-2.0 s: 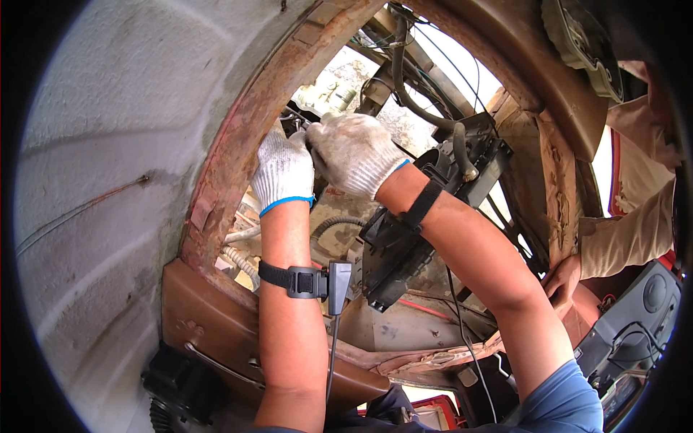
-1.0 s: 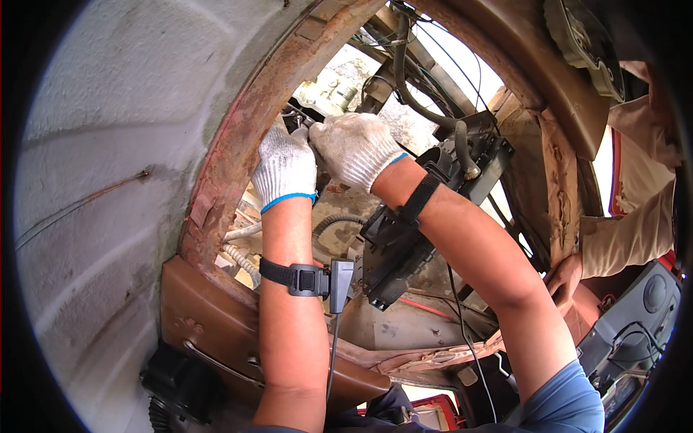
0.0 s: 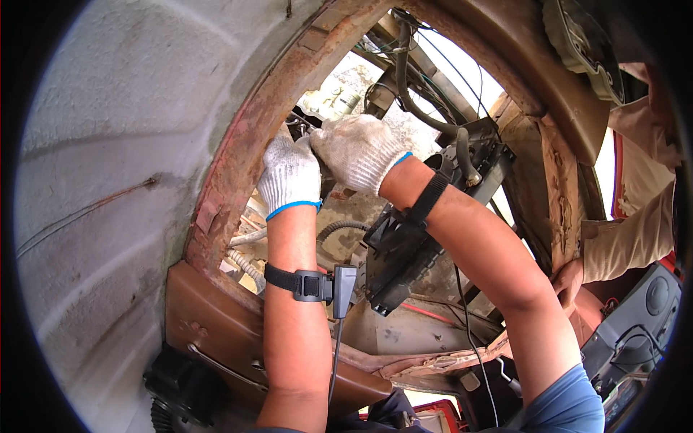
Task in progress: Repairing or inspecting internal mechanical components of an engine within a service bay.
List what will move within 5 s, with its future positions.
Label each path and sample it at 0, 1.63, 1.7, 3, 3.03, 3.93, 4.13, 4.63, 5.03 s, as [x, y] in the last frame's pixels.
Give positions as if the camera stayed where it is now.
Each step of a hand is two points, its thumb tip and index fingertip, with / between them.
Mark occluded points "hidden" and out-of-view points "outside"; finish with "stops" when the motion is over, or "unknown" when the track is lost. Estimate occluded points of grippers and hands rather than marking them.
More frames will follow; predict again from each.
left hand: [305, 135]/[283, 124] [303, 135]/[276, 114] [304, 135]/[277, 113] [289, 134]/[263, 119] [294, 133]/[267, 116] [319, 148]/[305, 153] [312, 149]/[307, 145] stops
right hand: [329, 151]/[329, 148] [330, 159]/[331, 153] [330, 158]/[332, 152] [571, 184]/[571, 175] [570, 182]/[570, 174] [569, 167]/[558, 172] [568, 167]/[557, 170] [569, 163]/[559, 167] [568, 162]/[559, 164]

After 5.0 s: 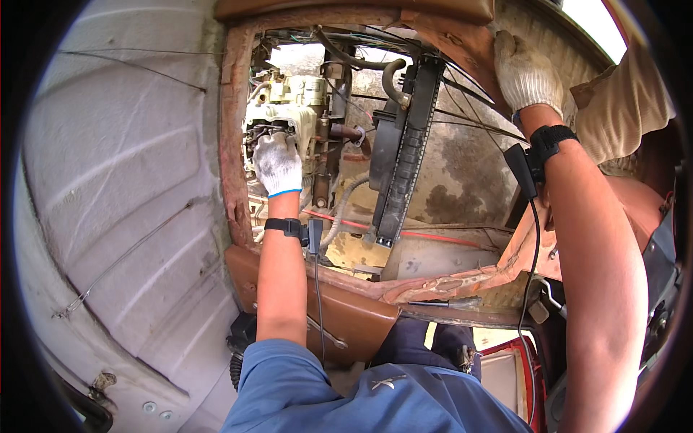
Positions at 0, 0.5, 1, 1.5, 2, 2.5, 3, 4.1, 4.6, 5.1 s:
right hand: [500, 33]/[509, 41] [500, 34]/[511, 38] [508, 36]/[514, 54] [505, 36]/[508, 52] [503, 37]/[508, 56] [503, 35]/[511, 53] stops

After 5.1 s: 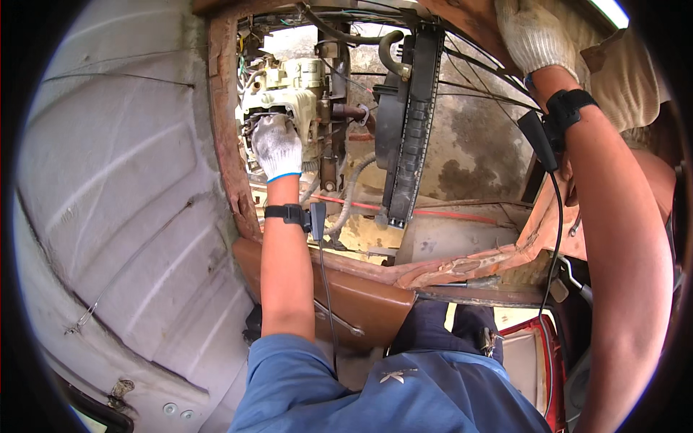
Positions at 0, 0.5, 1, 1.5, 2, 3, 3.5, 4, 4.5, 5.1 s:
left hand: [288, 120]/[285, 124] [284, 124]/[268, 120] [237, 120]/[248, 134] [247, 124]/[246, 126] [247, 120]/[251, 127] [249, 125]/[261, 140] [253, 127]/[256, 128] [252, 123]/[256, 125] [252, 124]/[259, 122] [249, 123]/[262, 128]

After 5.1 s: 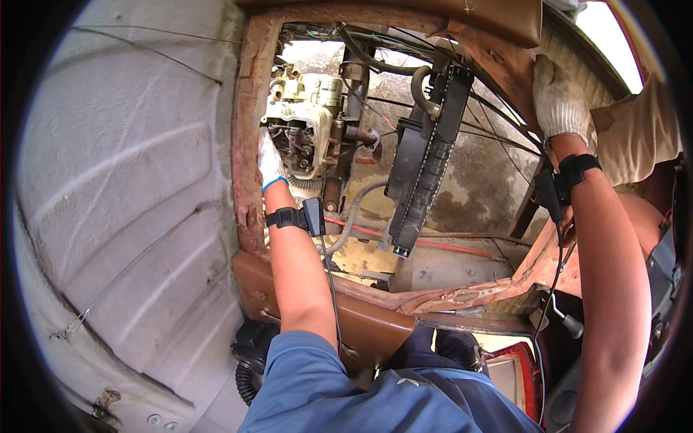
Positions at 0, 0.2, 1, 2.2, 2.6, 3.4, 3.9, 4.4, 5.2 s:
left hand: [260, 132]/[270, 138] [259, 128]/[269, 128] [258, 127]/[267, 133] [261, 128]/[269, 134] [256, 132]/[259, 136] [276, 131]/[282, 126] [289, 127]/[299, 120] [268, 120]/[263, 118] [277, 124]/[278, 124]
right hand: [539, 58]/[543, 62] [541, 58]/[545, 65] [540, 58]/[544, 63] [540, 61]/[545, 62] [539, 62]/[546, 64] [540, 64]/[541, 79] [545, 70]/[555, 91] [560, 69]/[559, 52] [545, 61]/[543, 73]

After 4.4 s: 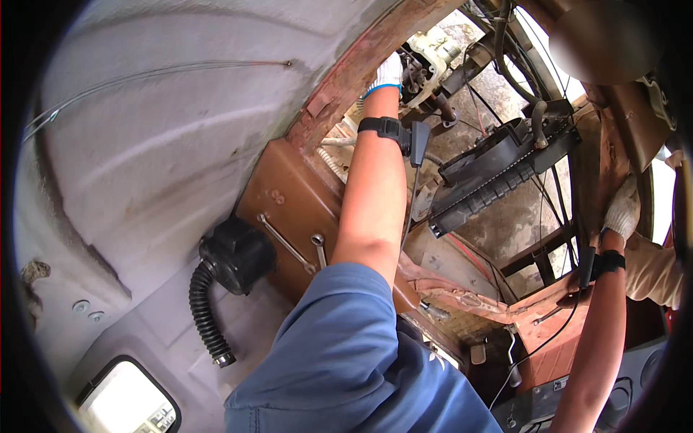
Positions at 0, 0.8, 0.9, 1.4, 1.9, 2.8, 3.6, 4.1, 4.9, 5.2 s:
thin metal valve adjusting key: hidden hidden hidden hidden hidden [481, 107] [387, 56] [388, 54] [395, 59] [396, 57]
left hand: [387, 36]/[377, 32] [384, 45]/[379, 46] [379, 46]/[375, 47] [386, 49]/[368, 55] unknown
right hand: [625, 185]/[632, 175] [631, 179]/[621, 182] [631, 181]/[622, 186] [624, 177]/[617, 183] [622, 175]/[612, 179] [629, 173]/[622, 176] stops

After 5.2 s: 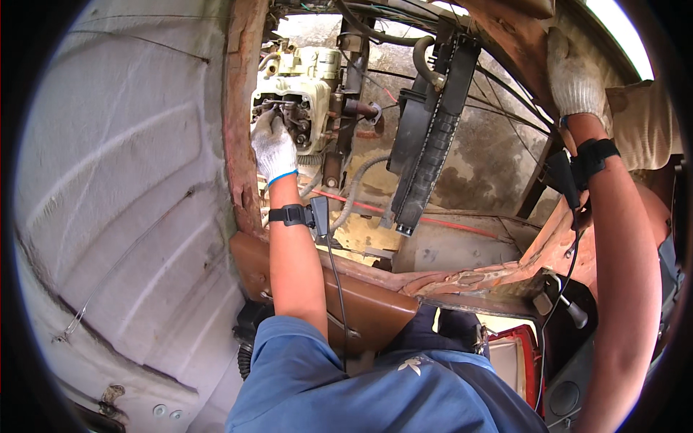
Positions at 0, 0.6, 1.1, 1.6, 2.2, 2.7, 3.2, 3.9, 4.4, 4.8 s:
right hand: [553, 42]/[558, 36] [556, 38]/[560, 29] [562, 39]/[557, 19] [556, 32]/[556, 21] [558, 31]/[566, 34] [558, 32]/[564, 34] [558, 29]/[563, 35] [563, 28]/[564, 44] stops

